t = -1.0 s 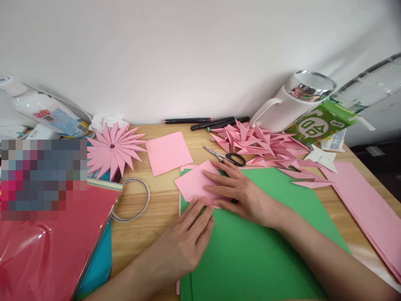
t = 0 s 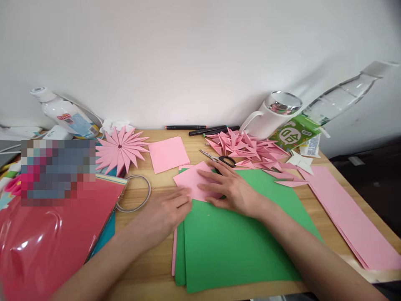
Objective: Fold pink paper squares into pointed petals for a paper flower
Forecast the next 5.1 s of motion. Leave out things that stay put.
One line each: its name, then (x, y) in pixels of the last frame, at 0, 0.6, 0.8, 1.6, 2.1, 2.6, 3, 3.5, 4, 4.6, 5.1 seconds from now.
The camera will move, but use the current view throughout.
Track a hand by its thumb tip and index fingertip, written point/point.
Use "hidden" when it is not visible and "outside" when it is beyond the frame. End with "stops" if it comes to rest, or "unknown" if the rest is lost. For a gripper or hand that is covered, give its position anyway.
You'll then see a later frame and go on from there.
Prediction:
pink paper square: (199, 183) (200, 182) (199, 183) (199, 182) (199, 182) (199, 183) (199, 183) (202, 184) (202, 184) (200, 192) (198, 187)
left hand: (189, 211)/(193, 211) (194, 204)/(192, 209) (195, 208)/(195, 208) (194, 208)/(196, 207) (189, 204)/(189, 206) (182, 200)/(183, 202) (193, 207)/(196, 201) (190, 206)/(197, 200) (189, 203)/(196, 197) (193, 204)/(194, 198) (195, 205)/(200, 202)
right hand: (209, 198)/(199, 187) (210, 200)/(199, 199) (212, 204)/(202, 207) (219, 203)/(217, 211) (209, 202)/(201, 207) (212, 201)/(202, 205) (213, 193)/(200, 197) (223, 181)/(208, 180) (223, 178)/(211, 178) (213, 213)/(213, 214) (208, 196)/(209, 200)

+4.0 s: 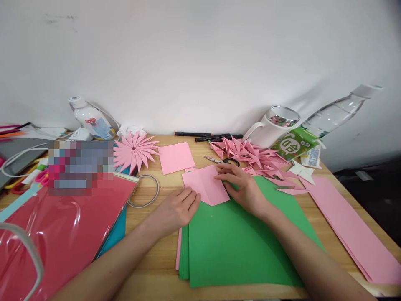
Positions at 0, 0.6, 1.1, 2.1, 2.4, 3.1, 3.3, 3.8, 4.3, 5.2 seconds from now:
left hand: (194, 201)/(200, 196) (198, 203)/(198, 197) (200, 203)/(204, 202) (200, 205)/(204, 201) (201, 208)/(203, 202) (199, 203)/(204, 203) (200, 204)/(205, 203) (202, 206)/(204, 205) (202, 206)/(201, 206) (199, 208)/(206, 205)
right hand: (226, 181)/(215, 180) (216, 212)/(216, 213) (211, 197)/(212, 200) (210, 202)/(206, 204) (210, 202)/(206, 203) (210, 202)/(207, 205) (210, 202)/(207, 204) (210, 204)/(205, 204) (214, 211)/(213, 210) (213, 197)/(210, 198)

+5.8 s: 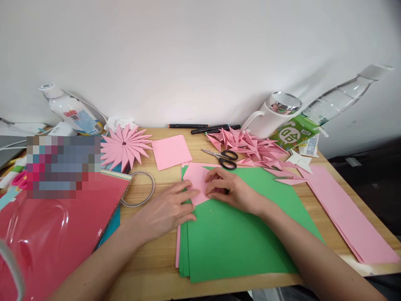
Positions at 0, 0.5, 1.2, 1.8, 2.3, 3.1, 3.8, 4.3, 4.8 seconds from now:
pink paper square: (200, 184) (209, 184) (206, 189) (204, 187) stops
left hand: (198, 217)/(190, 215) (192, 202)/(199, 198) (203, 204)/(203, 204) (202, 205)/(203, 205) (205, 210)/(203, 205) (202, 217)/(207, 209) stops
right hand: (209, 195)/(207, 197) (224, 181)/(215, 187) (216, 198)/(215, 202) (208, 189)/(209, 190) stops

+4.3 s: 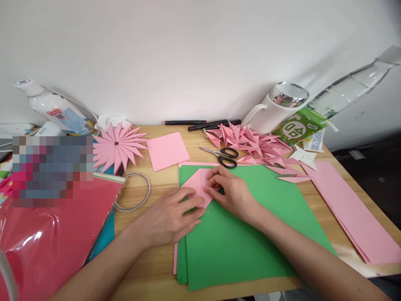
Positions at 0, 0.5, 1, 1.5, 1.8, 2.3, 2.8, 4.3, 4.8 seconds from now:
left hand: (200, 222)/(207, 212) (199, 220)/(205, 213) (201, 219)/(205, 214) (200, 219)/(207, 213) (199, 218)/(206, 212) (200, 217)/(199, 218) (200, 218)/(203, 217) (193, 206)/(196, 204) (199, 209)/(200, 206)
right hand: (208, 188)/(210, 191) (208, 188)/(210, 191) (209, 195)/(213, 195) (208, 198)/(213, 197) (208, 198)/(212, 196) (206, 203)/(209, 204) (222, 188)/(222, 190) (213, 206)/(213, 205) (207, 194)/(213, 197)

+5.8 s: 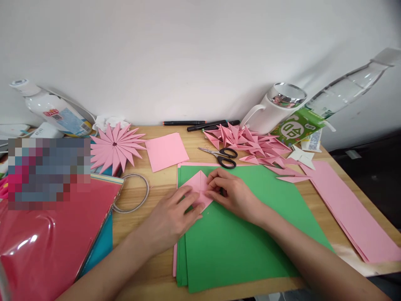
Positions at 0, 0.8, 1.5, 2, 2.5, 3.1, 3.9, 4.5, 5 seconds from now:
left hand: (200, 214)/(206, 207) (199, 205)/(207, 202) (200, 207)/(206, 201) (203, 211)/(204, 209) (203, 212)/(203, 208) (202, 212)/(206, 205) (200, 221)/(198, 218) (201, 218)/(199, 213) (188, 192)/(185, 171)
right hand: (207, 192)/(211, 196) (207, 191)/(211, 195) (207, 192)/(211, 195) (208, 192)/(211, 195) (208, 191)/(211, 195) (208, 201)/(209, 201) (218, 190)/(221, 191) (213, 187)/(212, 185) (212, 184)/(210, 182)

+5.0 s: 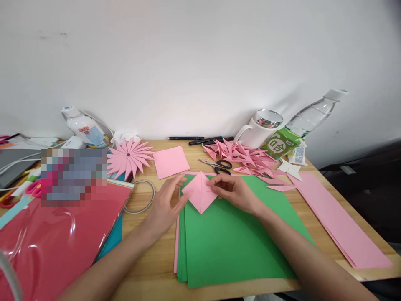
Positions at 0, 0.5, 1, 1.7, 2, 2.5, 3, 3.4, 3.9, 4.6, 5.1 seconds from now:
pink paper square: (201, 192) (198, 198) (198, 203) (197, 201) (197, 199) (198, 197) (200, 198) (200, 196) (203, 194) (206, 202) (193, 186)
left hand: (190, 195)/(188, 177) (197, 195)/(200, 195) (197, 199)/(200, 197) (198, 201)/(199, 202) (196, 199)/(201, 201) (196, 198)/(202, 195) (197, 196)/(200, 192) (192, 195)/(186, 181) (195, 202)/(191, 181) (200, 204)/(198, 195) (191, 192)/(187, 182)
right hand: (209, 189)/(208, 188) (205, 201)/(203, 195) (205, 202)/(203, 200) (205, 201)/(202, 197) (205, 201)/(201, 196) (205, 200)/(202, 195) (207, 193)/(205, 192) (206, 193)/(207, 194) (205, 200)/(207, 190) (208, 198)/(204, 182) (213, 194)/(208, 197)

